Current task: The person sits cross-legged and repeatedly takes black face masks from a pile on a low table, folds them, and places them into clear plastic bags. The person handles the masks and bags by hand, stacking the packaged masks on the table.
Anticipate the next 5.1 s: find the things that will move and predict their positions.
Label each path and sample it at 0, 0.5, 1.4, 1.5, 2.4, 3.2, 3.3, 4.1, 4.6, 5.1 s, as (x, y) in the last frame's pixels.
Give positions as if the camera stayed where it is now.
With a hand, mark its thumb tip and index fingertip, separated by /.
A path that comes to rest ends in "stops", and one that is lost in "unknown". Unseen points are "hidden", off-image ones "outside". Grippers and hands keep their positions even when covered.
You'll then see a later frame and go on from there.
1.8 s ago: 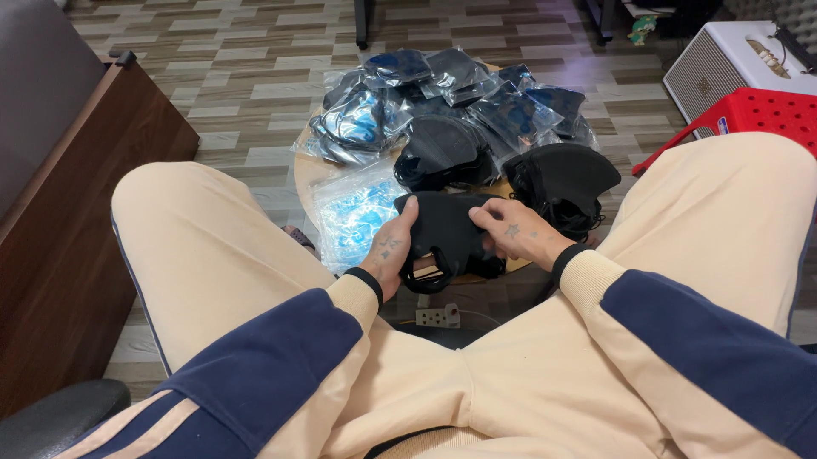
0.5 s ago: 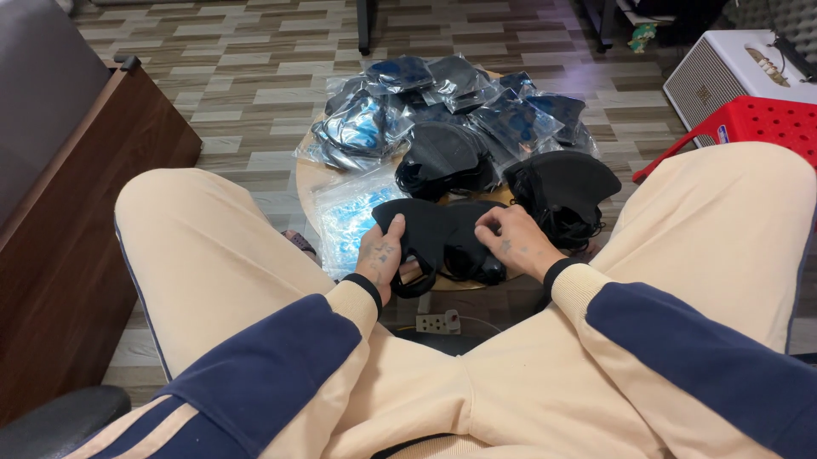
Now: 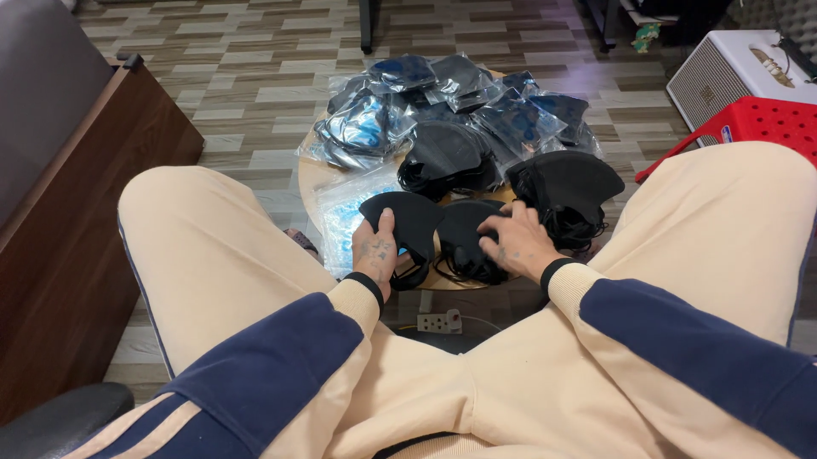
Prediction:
stack of black face masks: (405, 229) (404, 228) (441, 242) (445, 238) (445, 238) (411, 233) (410, 231) (404, 228) (430, 244) (445, 235)
black face mask: (468, 232) (480, 224) (454, 234) (451, 235) hidden hidden hidden hidden hidden hidden
black face mask: hidden hidden hidden hidden hidden (470, 233) (469, 231) (493, 210) (444, 228) (448, 231)
left hand: (391, 207)/(380, 210) (390, 205)/(379, 210) (430, 194)/(433, 214) (437, 204)/(436, 218) (438, 213)/(436, 222) (403, 213)/(390, 215) (405, 212)/(391, 215) (394, 204)/(383, 208) (431, 202)/(416, 210) (423, 198)/(420, 213)
right hand: (483, 240)/(481, 233) (519, 200)/(513, 193) (475, 216)/(485, 209) (469, 211)/(475, 211) (468, 208)/(469, 217) (482, 247)/(484, 238) (488, 239)/(492, 229) (524, 189)/(523, 189) (478, 213)/(480, 209) (477, 214)/(483, 217)

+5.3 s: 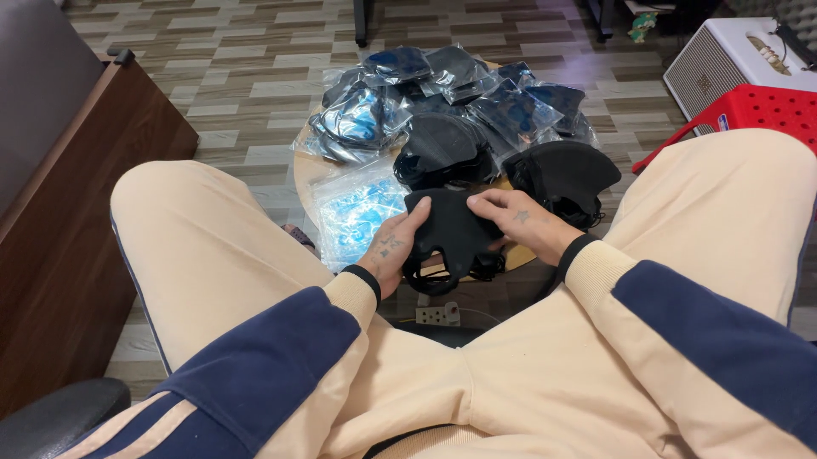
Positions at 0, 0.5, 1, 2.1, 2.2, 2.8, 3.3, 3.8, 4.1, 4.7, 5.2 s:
stack of black face masks: (448, 229) (452, 226) (434, 232) (410, 224) (404, 221) (440, 240) (449, 233) (455, 223) (458, 227) (466, 209) (474, 203)
black face mask: hidden hidden hidden (475, 227) (479, 226) (451, 229) (452, 229) hidden hidden hidden hidden
left hand: (432, 191)/(435, 207) (403, 176)/(430, 176) (419, 210)/(410, 220) (401, 201)/(392, 207) (395, 200)/(385, 205) (442, 206)/(434, 215) (434, 199)/(433, 212) (411, 177)/(433, 172) (425, 183)/(436, 186) (433, 203)/(425, 204) (416, 232)/(395, 218)
right hand: (466, 196)/(466, 208) (471, 193)/(457, 214) (470, 206)/(473, 212) (501, 211)/(498, 200) (509, 207)/(506, 199) (475, 212)/(480, 211) (469, 202)/(476, 204) (474, 190)/(464, 210) (467, 187)/(467, 206) (462, 197)/(467, 187) (482, 184)/(489, 184)

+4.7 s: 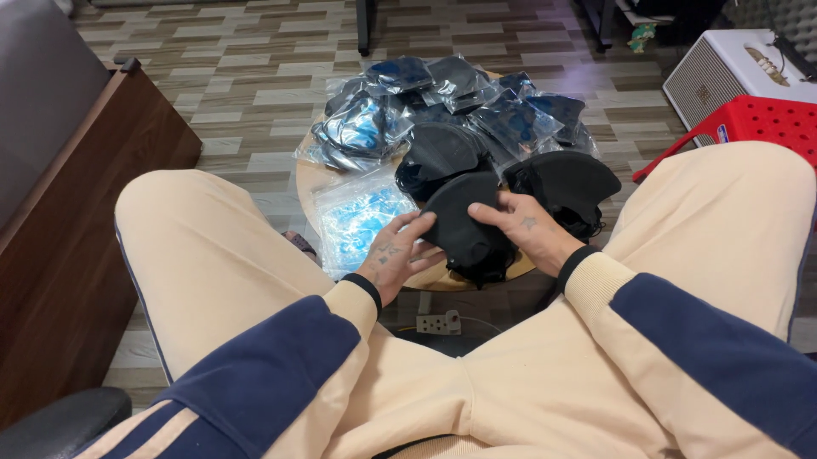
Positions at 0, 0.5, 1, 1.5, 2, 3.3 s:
stack of black face masks: (467, 219) (475, 212) (475, 213) (475, 212) (474, 200) (462, 236)
clear plastic bag: (360, 219) (360, 219) (373, 221) (375, 217) (396, 190) (471, 204)
left hand: (434, 213)/(426, 214) (417, 241)/(397, 226) (361, 222)/(326, 227) (354, 201)/(346, 206) (385, 177)/(384, 172) (481, 195)/(477, 169)
right hand: (463, 207)/(467, 196) (482, 195)/(490, 194) (482, 196)/(490, 193) (480, 199)/(485, 194) (478, 185)/(483, 184) (481, 218)/(482, 215)

